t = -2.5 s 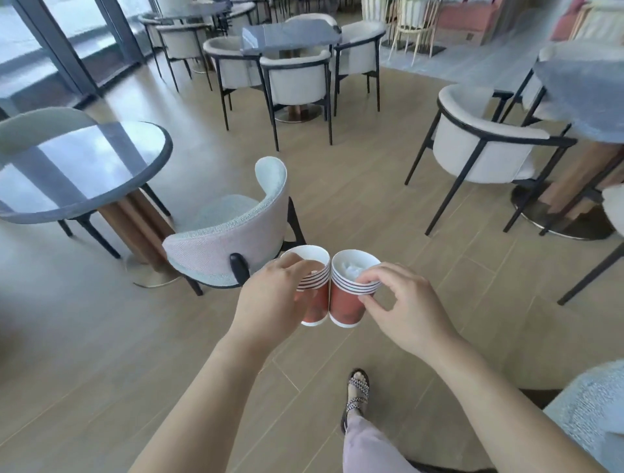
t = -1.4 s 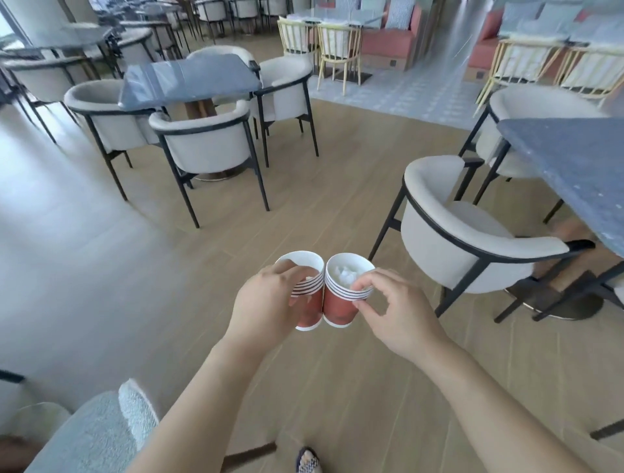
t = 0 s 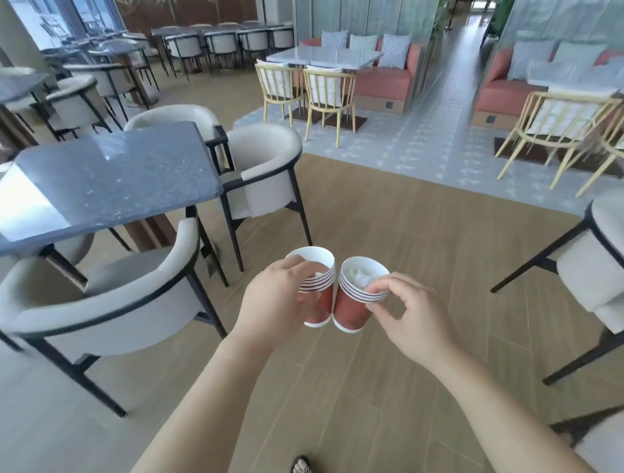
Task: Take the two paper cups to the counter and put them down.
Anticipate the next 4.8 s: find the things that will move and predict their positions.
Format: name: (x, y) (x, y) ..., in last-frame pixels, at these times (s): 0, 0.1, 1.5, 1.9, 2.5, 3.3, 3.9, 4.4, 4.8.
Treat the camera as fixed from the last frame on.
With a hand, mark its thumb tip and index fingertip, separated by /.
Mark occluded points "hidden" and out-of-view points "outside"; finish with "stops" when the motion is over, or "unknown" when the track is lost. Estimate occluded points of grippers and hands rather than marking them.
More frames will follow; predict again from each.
stack of red paper cups: (314, 286) (312, 247) (329, 83) (320, 77) (292, 65) (254, 51) (242, 43) (225, 37) (219, 36)
stack of red paper cups with crumpled tissue: (358, 294) (350, 251) (342, 82) (331, 74) (301, 64) (261, 51) (248, 41) (231, 36) (224, 36)
left hand: (308, 291)/(325, 271) (307, 251)/(321, 234) (327, 86)/(332, 80) (319, 78)/(323, 74) (292, 65)/(293, 62) (254, 50)/(255, 48) (242, 43)/(243, 41) (225, 37)/(226, 35) (218, 36)/(220, 35)
right hand: (370, 305)/(367, 296) (360, 263)/(357, 254) (345, 86)/(344, 82) (333, 77)/(332, 72) (304, 65)/(302, 61) (263, 52)/(262, 49) (250, 42)/(249, 40) (233, 37)/(232, 35) (226, 37)/(225, 35)

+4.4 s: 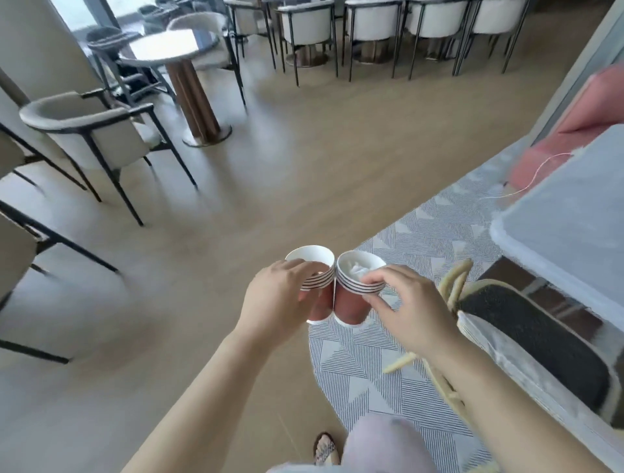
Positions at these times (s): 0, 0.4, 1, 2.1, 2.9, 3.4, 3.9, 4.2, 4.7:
stack of red paper cups: (315, 284) (314, 164) (330, 80) (411, 14) outside outside outside outside outside
stack of red paper cups with crumpled tissue: (357, 288) (340, 166) (347, 79) (424, 12) outside outside outside outside outside
left hand: (315, 288)/(327, 270) (311, 166)/(320, 155) (326, 82)/(334, 75) (408, 14)/(416, 11) outside outside outside outside outside
right hand: (368, 297)/(364, 283) (347, 172)/(345, 163) (351, 84)/(351, 78) (426, 15)/(427, 10) outside outside outside outside outside

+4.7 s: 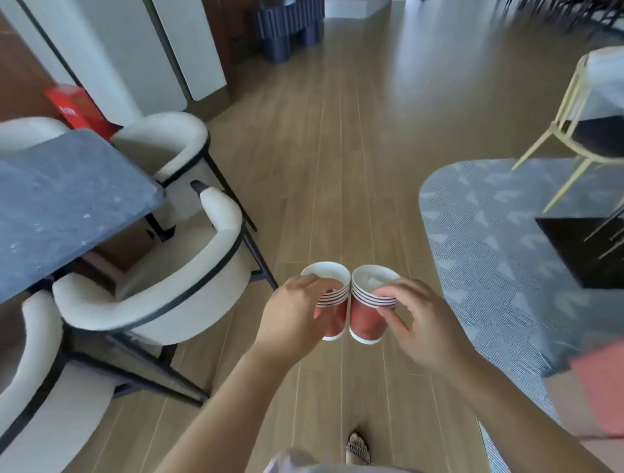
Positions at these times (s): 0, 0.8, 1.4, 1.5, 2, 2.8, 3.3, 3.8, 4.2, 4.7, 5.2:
stack of red paper cups: (330, 300) (305, 99) (310, 47) (307, 45) (295, 23) (281, 7) outside outside outside outside outside
stack of red paper cups with crumpled tissue: (371, 303) (324, 96) (323, 42) (319, 39) (305, 20) (288, 3) outside outside outside outside outside
left hand: (334, 307)/(339, 292) (306, 100)/(309, 95) (310, 47)/(312, 44) (307, 46)/(309, 42) (295, 23)/(298, 21) (280, 7)/(282, 5) outside outside outside outside outside
right hand: (382, 309)/(376, 295) (330, 99)/(326, 91) (327, 43)/(324, 37) (322, 40)/(320, 36) (308, 21)/(305, 17) (290, 5)/(288, 1) outside outside outside outside outside

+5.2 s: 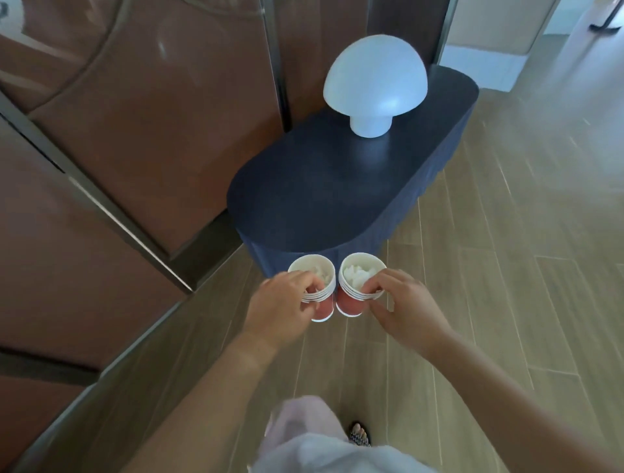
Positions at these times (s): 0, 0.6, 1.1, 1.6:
stack of red paper cups: (315, 286) (292, 185) (289, 174) (289, 174)
stack of red paper cups with crumpled tissue: (358, 283) (316, 184) (312, 175) (316, 179)
left hand: (316, 304)/(320, 288) (292, 193)/(294, 189) (286, 183)/(290, 178) (300, 180)/(298, 177)
right hand: (373, 306)/(363, 297) (322, 192)/(317, 191) (320, 183)/(313, 183) (322, 181)/(314, 179)

